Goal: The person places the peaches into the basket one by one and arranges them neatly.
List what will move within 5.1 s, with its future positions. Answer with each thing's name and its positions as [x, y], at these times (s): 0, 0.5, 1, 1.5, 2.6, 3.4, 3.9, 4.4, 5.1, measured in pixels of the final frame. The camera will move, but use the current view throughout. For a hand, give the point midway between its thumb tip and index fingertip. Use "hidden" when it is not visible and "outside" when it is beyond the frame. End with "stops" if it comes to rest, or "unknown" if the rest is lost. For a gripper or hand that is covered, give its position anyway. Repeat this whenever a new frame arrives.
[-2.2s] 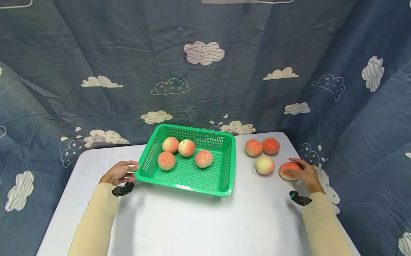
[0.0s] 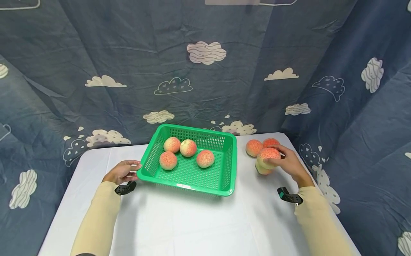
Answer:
red-orange peach: [269, 158] [242, 150] [213, 148] [189, 158] [184, 162] [186, 163] stops
right hand: [272, 152] [244, 145] [215, 144] [191, 153] [186, 158] [189, 159] [190, 159] [200, 151] [248, 145]

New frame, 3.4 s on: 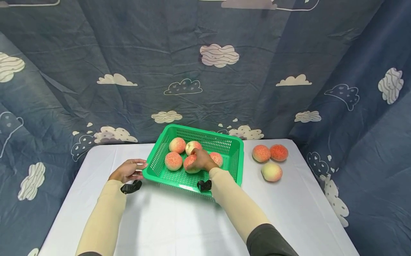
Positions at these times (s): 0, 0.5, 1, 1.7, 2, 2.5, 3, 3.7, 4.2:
right hand: [195, 161] [196, 161] [206, 153] [255, 150] [270, 155] [274, 165] [273, 167] [272, 167] [269, 160]

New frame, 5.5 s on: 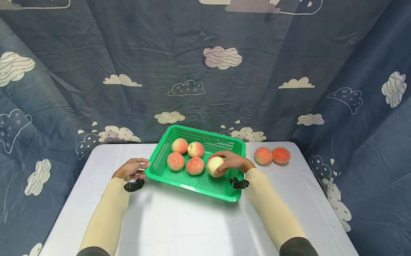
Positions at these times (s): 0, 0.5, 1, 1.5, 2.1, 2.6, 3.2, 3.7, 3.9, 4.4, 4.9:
pale yellow peach: [216, 166] [210, 171] [212, 169] [212, 171] [212, 171] [215, 172] [222, 173] stops
right hand: [218, 164] [213, 169] [215, 167] [214, 169] [214, 168] [216, 167] [224, 159] [238, 149] [246, 146] [279, 141] [290, 146]

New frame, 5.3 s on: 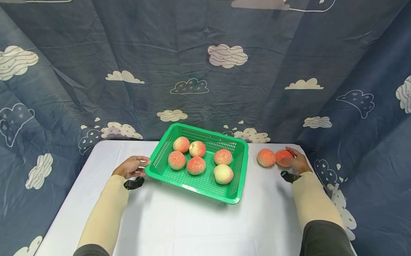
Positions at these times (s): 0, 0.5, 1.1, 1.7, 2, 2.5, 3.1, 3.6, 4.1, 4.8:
deep red peach: [284, 158] [285, 161] [288, 162] [283, 159] [275, 157] [258, 155] [232, 158] [212, 162] [192, 168] [182, 174]
right hand: [290, 154] [289, 158] [294, 158] [287, 153] [278, 150] [263, 150] [236, 153] [215, 158] [196, 163] [185, 169]

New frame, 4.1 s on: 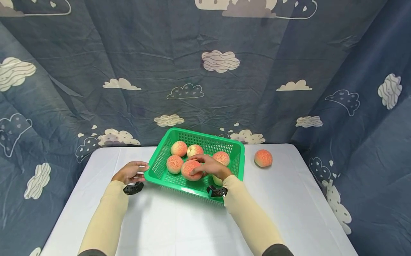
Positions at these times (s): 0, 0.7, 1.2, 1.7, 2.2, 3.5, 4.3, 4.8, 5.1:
deep red peach: [191, 170] [181, 176] stops
right hand: [195, 165] [184, 172] [186, 173] [194, 168] [214, 160] [267, 145] [264, 153] stops

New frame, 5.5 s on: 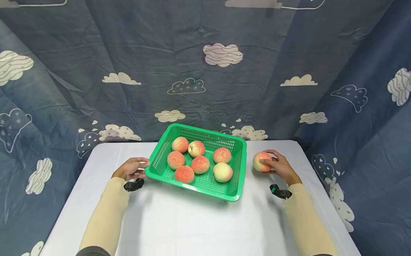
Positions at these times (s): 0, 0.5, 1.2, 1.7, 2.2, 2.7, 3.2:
orange and yellow peach: [263, 162] [262, 165] [236, 164] [212, 172] [206, 178] stops
right hand: [266, 155] [266, 158] [240, 158] [214, 166] [207, 173] stops

